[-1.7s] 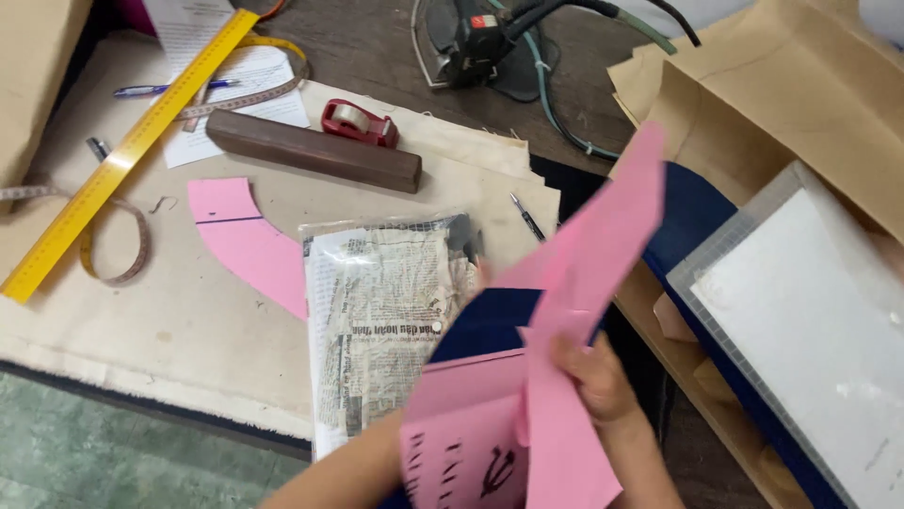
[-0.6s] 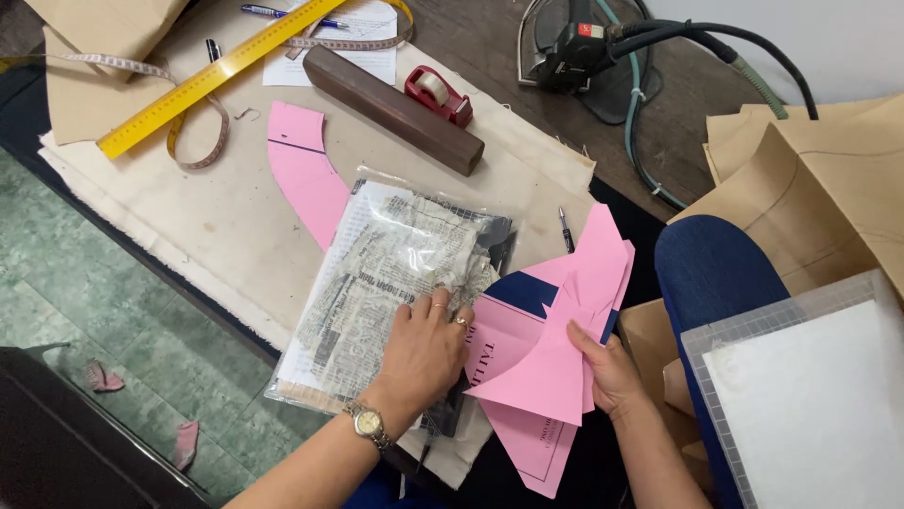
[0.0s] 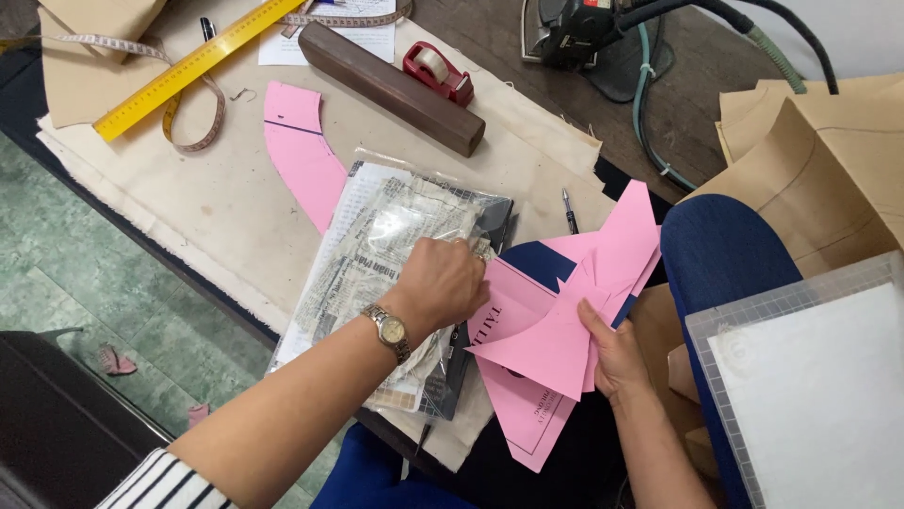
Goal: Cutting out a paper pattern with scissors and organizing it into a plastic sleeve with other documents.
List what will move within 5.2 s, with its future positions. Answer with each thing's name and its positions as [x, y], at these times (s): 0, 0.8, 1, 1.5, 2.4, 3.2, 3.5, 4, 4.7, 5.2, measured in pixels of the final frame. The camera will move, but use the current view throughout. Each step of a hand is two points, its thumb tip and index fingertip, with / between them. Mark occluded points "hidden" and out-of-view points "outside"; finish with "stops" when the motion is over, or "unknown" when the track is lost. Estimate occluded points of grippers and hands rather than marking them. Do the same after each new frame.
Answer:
bunch of pink paper pattern pieces with navy print: [558, 322] [510, 301] [513, 304] [506, 315] [526, 328] [520, 328] [519, 341] [508, 353] [504, 348] [505, 342]
left hand: [482, 289]/[463, 284] [454, 309]/[459, 296] [478, 303]/[481, 289] [509, 308]/[492, 253] [539, 314]/[526, 308] [531, 312]/[501, 293] [516, 320]/[507, 312] [521, 344]/[505, 332] [444, 351]/[440, 317] [452, 312]/[461, 280]
right hand: [578, 301]/[578, 298] [519, 280]/[517, 276] [522, 287]/[520, 278] [517, 299]/[513, 286] [537, 301]/[565, 284] [532, 310]/[524, 328] [572, 282]/[535, 311] [518, 336]/[512, 332] [527, 330]/[523, 344] [529, 316]/[524, 328]

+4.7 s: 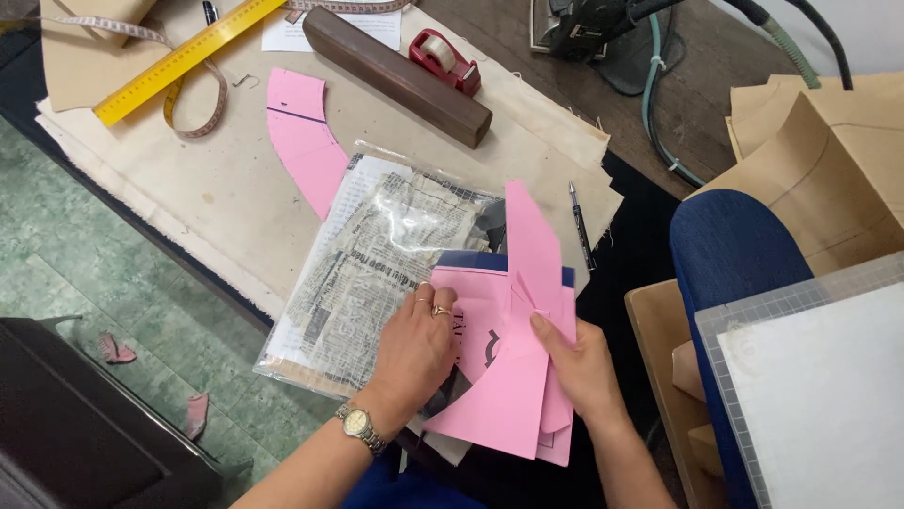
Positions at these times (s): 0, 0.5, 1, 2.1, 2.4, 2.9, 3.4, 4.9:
bunch of pink paper pattern pieces with navy print: [508, 336] [510, 331] [516, 315] [497, 295] [497, 293] [481, 289] [483, 285] [458, 282]
left hand: [448, 340]/[445, 305] [457, 300]/[466, 269] [470, 275]/[492, 237] [441, 315]/[461, 256] [422, 334]/[475, 275] [429, 344]/[433, 349] [429, 384]/[423, 375] [458, 375]/[450, 356]
right hand: [532, 319]/[528, 333] [535, 305]/[528, 318] [519, 296]/[512, 293] [520, 275]/[513, 279] [515, 269]/[507, 275] [516, 266]/[511, 279] [515, 265]/[513, 279] [472, 278]/[477, 279]

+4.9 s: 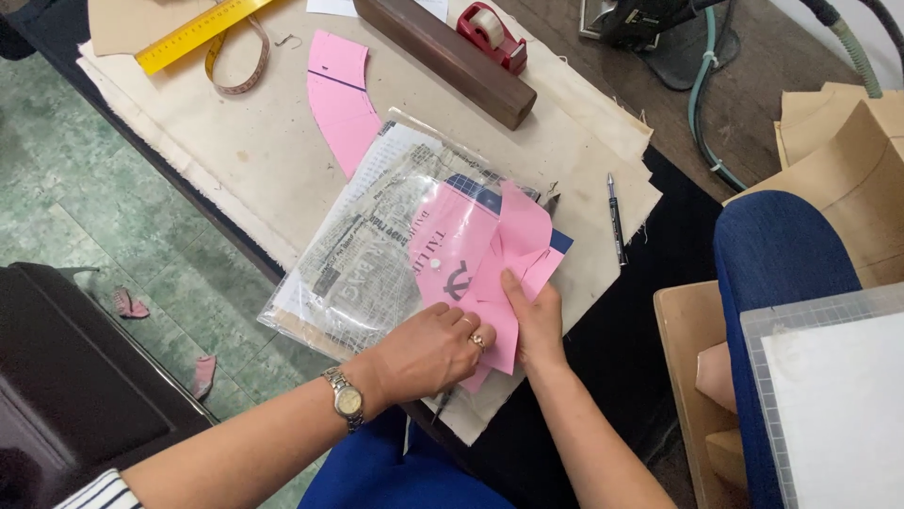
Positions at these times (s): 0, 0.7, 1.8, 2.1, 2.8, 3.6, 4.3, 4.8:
clear plastic snap sleeve with newspaper and documents: [405, 254] [398, 253] [412, 261] [414, 259] [414, 255] [407, 267] [412, 268] [431, 278]
bunch of pink paper pattern pieces with navy print: [483, 269] [468, 267] [479, 255] [485, 257] [484, 249] [448, 270] [442, 270] [424, 276]
left hand: [476, 362]/[468, 342] [448, 297]/[459, 254] [463, 305]/[474, 278] [461, 299]/[478, 273] [459, 309]/[468, 309] [464, 364]/[467, 355] [353, 248]/[329, 227] [360, 257]/[352, 234]
right hand: [499, 266]/[503, 267] [472, 272]/[479, 262] [473, 287]/[480, 258] [498, 288]/[500, 255] [491, 267]/[487, 257] [462, 299]/[457, 302] [452, 288]/[439, 281] [447, 294]/[441, 288]

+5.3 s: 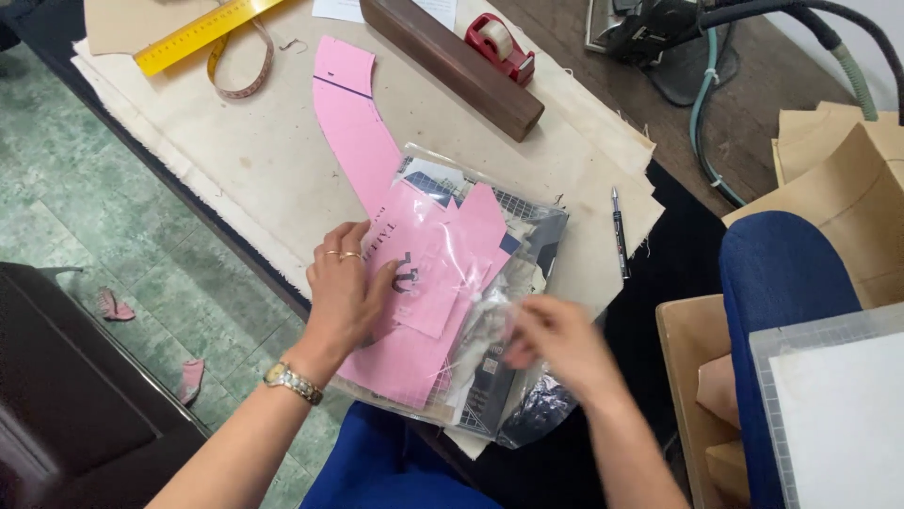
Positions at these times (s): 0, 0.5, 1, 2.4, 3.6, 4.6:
clear plastic snap sleeve with newspaper and documents: [442, 293] [442, 297] [441, 294] [444, 301] [452, 294] [416, 290]
bunch of pink paper pattern pieces with navy print: [424, 290] [429, 286] [429, 286] [431, 288] [435, 275] [398, 281]
left hand: [394, 265]/[368, 225] [488, 319]/[485, 264] [489, 319]/[491, 269] [476, 306]/[463, 305] [480, 301]/[467, 291] [442, 281]/[433, 289]
right hand: [515, 311]/[508, 309] [557, 305]/[559, 301] [562, 310]/[567, 319] [504, 307]/[522, 299] [487, 307]/[515, 298] [506, 312]/[499, 298]

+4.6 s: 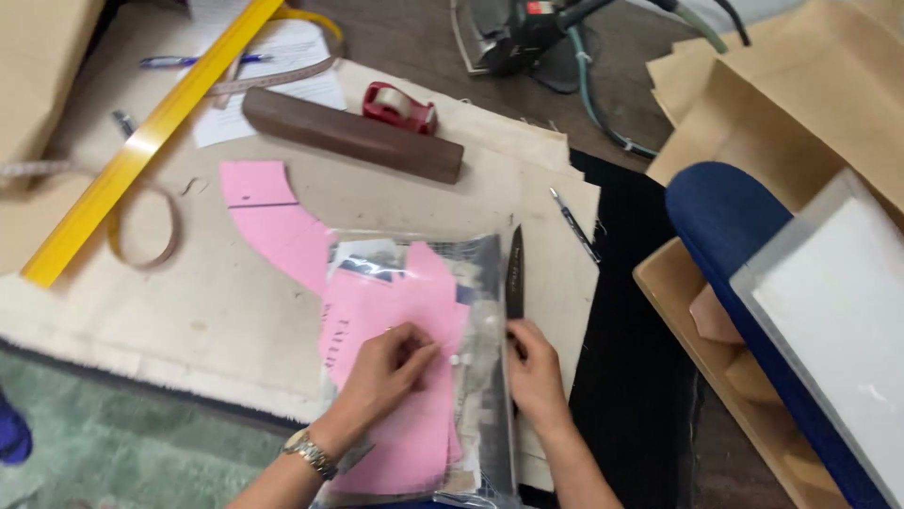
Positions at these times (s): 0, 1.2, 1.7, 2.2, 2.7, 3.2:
clear plastic snap sleeve with newspaper and documents: [415, 365] [443, 332] [484, 355] stops
bunch of pink paper pattern pieces with navy print: [395, 365] [443, 332] [479, 371] [477, 369] [476, 375] [474, 376]
left hand: [438, 348]/[432, 358] [399, 378]/[391, 345] [495, 339]/[510, 302] [476, 287]/[463, 262] [490, 337]/[503, 323] [481, 341]/[500, 330]
right hand: [503, 340]/[491, 330] [540, 288]/[529, 275] [538, 306]/[530, 303] [520, 332]/[510, 321] [519, 336]/[510, 328] [507, 336]/[507, 327]

